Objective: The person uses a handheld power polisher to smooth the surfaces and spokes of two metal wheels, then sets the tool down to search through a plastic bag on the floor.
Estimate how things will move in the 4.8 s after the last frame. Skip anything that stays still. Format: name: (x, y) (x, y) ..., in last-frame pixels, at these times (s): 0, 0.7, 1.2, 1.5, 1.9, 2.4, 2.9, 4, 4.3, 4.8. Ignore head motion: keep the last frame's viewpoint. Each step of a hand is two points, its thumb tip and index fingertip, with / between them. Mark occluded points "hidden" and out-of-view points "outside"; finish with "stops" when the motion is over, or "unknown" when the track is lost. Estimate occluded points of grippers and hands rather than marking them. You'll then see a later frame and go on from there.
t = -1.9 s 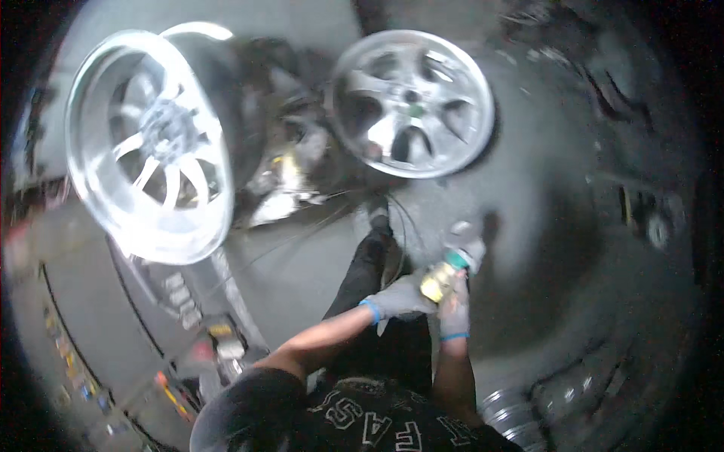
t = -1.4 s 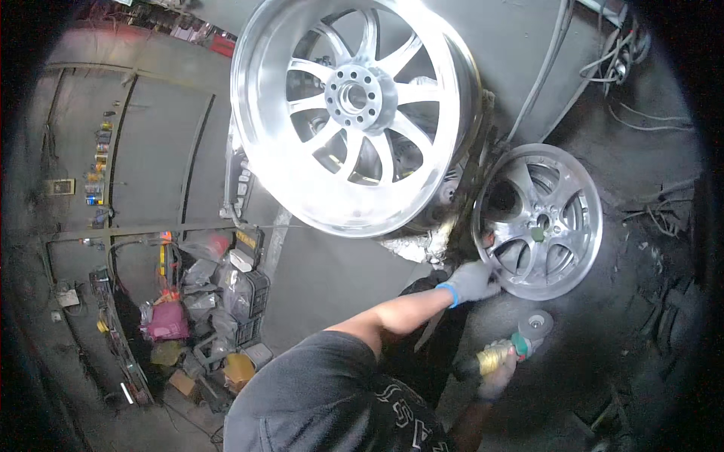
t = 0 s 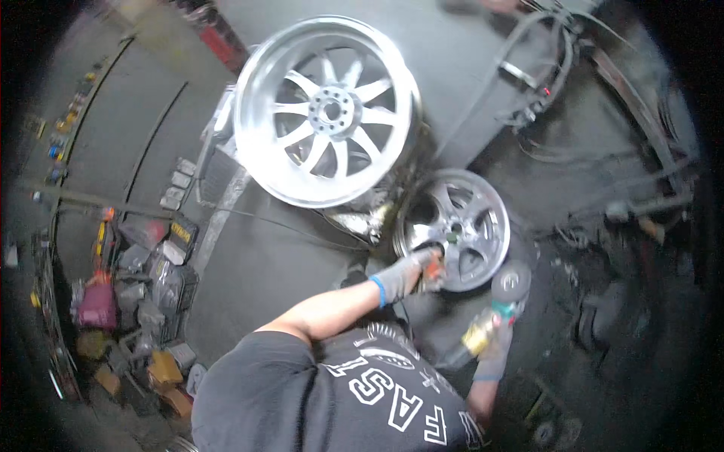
green and yellow power polisher: (489, 323) (443, 290) (443, 281) (447, 281) (446, 277) (451, 277) (455, 274) (443, 280) stops
reddish polishing compound block: (433, 269) (419, 226) (431, 229) (439, 232) (440, 230) (442, 226) (436, 199) (447, 216) stops
left hand: (436, 251)/(440, 260) (414, 205)/(421, 212) (432, 211)/(441, 223) (436, 214)/(443, 226) (436, 209)/(445, 223) (441, 202)/(446, 217) (447, 205)/(440, 186) (451, 224)/(454, 198) stops
right hand: (495, 319)/(490, 310) (439, 282)/(444, 273) (441, 271)/(444, 269) (446, 270)/(449, 264) (445, 267)/(450, 262) (453, 266)/(456, 263) (444, 270)/(481, 270) (437, 272)/(476, 272) (439, 274)/(477, 274) (437, 276)/(470, 278)

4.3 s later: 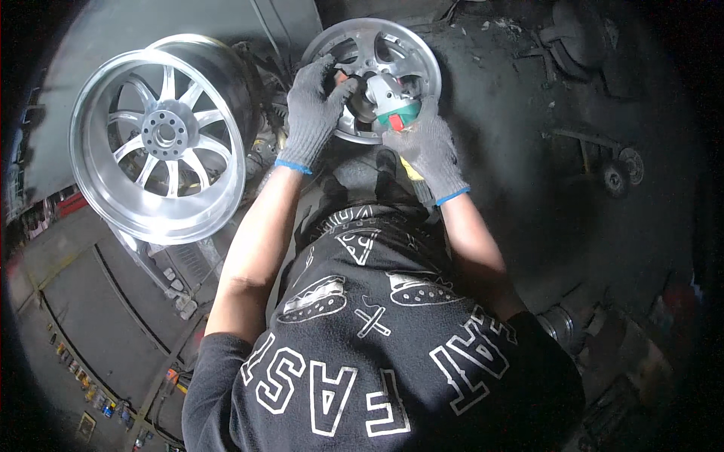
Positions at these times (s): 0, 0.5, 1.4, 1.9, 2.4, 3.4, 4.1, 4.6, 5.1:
green and yellow power polisher: (402, 130) (403, 132) (438, 162) (430, 157) (432, 161) (434, 158) (446, 170) (442, 165) (402, 143)
reddish polishing compound block: (342, 79) (344, 83) (335, 125) (384, 108) (389, 109) (392, 107) hidden hidden (334, 123)
left hand: (353, 83)/(329, 60) (354, 88)/(332, 64) (332, 112)/(339, 119) (391, 102)/(379, 103) (396, 104)/(386, 107) (397, 102)/(383, 97) (339, 126)/(334, 116) (333, 128)/(328, 124) (374, 144)/(368, 146)
right hand: (389, 134)/(424, 99) (388, 137)/(422, 108) (428, 164)/(434, 153) (415, 154)/(424, 144) (416, 157)/(426, 146) (418, 157)/(426, 146) (444, 168)/(444, 170) (443, 163)/(442, 166) (395, 135)/(397, 142)

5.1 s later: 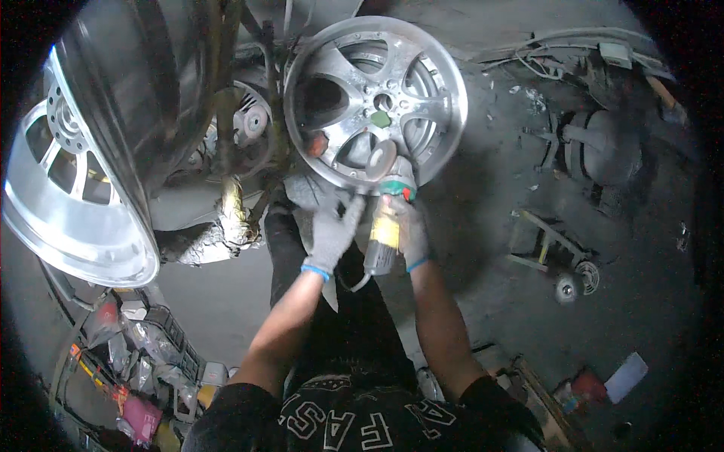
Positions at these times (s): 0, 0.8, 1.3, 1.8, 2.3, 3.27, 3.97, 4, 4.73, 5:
green and yellow power polisher: (390, 208) (423, 304) (55, 246) (47, 211) (60, 198) (52, 175) (63, 166) stops
large polished thin-spoke alloy wheel: (90, 136) (90, 136) (90, 136) (126, 77) (67, 116) (53, 128) stops
left hand: (359, 201)/(350, 196) (399, 374)/(369, 301) (106, 339)/(95, 275) (44, 181)/(46, 180) (37, 240)/(33, 238) (57, 239)/(58, 189) (73, 226)/(74, 178) stops
right hand: (387, 196)/(385, 202) (440, 300)/(429, 278) (46, 256)/(56, 223) (36, 211)/(50, 183) (46, 190)/(61, 170) (48, 162)/(62, 150) stops

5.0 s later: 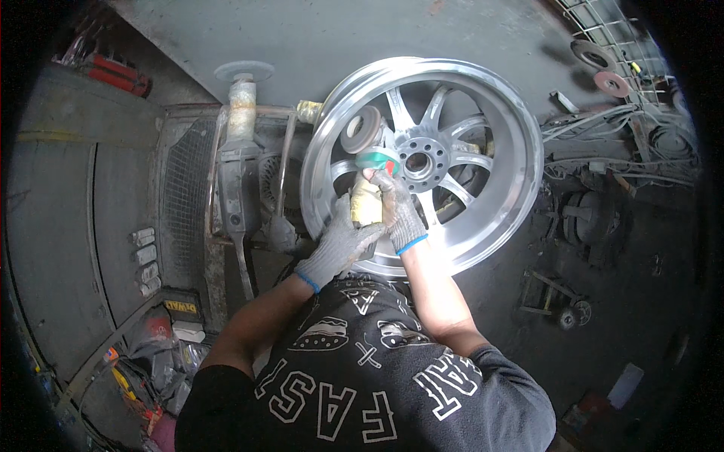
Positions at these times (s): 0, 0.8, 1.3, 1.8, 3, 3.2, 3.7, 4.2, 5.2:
left hand: (383, 228)/(360, 194) (382, 228)/(370, 202) (379, 227)/(367, 201) (380, 228)/(378, 203) (380, 234)/(357, 208) (381, 237)/(358, 209) (374, 236)/(353, 209) (374, 233)/(357, 207) (376, 232)/(361, 207)

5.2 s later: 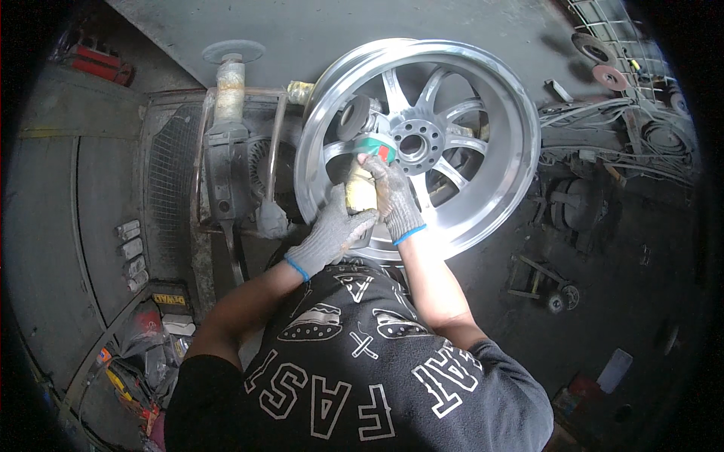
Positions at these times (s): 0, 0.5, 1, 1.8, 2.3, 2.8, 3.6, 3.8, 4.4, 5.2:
green and yellow power polisher: (366, 169) (361, 172) (362, 173) (363, 172) (365, 171) (369, 172) (383, 192) (379, 188) (372, 182) (376, 183)
left hand: (370, 215)/(353, 190) (367, 220)/(342, 190) (367, 220)/(342, 190) (365, 220)/(347, 194) (367, 217)/(353, 196) (367, 220)/(358, 198) (375, 245)/(373, 211) (372, 244)/(369, 211) (367, 233)/(364, 206) (365, 234)/(364, 206)
right hand: (362, 156)/(364, 156) (360, 158)/(359, 158) (359, 160)/(360, 159) (360, 158)/(359, 162) (360, 157)/(362, 158) (364, 155)/(366, 157) (376, 191)/(387, 180) (371, 191)/(384, 184) (366, 181)/(375, 182) (368, 182)/(378, 184)

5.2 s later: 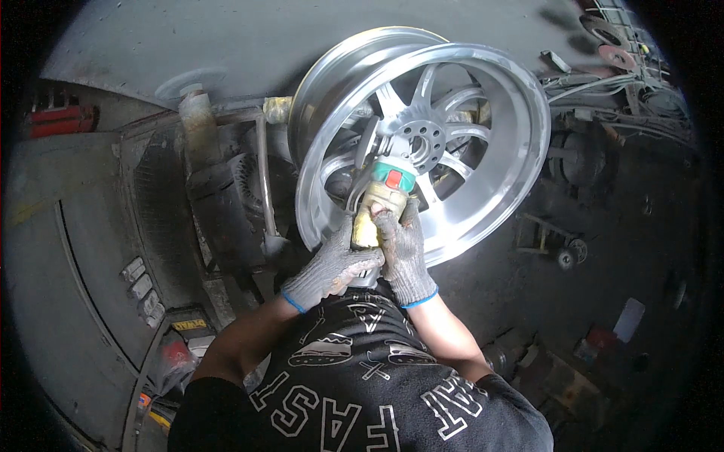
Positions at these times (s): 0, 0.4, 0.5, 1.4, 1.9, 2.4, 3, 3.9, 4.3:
green and yellow power polisher: (384, 199) (376, 195) (381, 196) (375, 194) (376, 195) (374, 195) (388, 196) (384, 190) (392, 184)
left hand: (380, 256)/(374, 223) (378, 252)/(368, 221) (381, 252)/(373, 218) (385, 247)/(372, 214) (383, 253)/(370, 220) (381, 254)/(366, 223) (384, 254)/(382, 208) (383, 251)/(378, 210) (384, 246)/(381, 201)

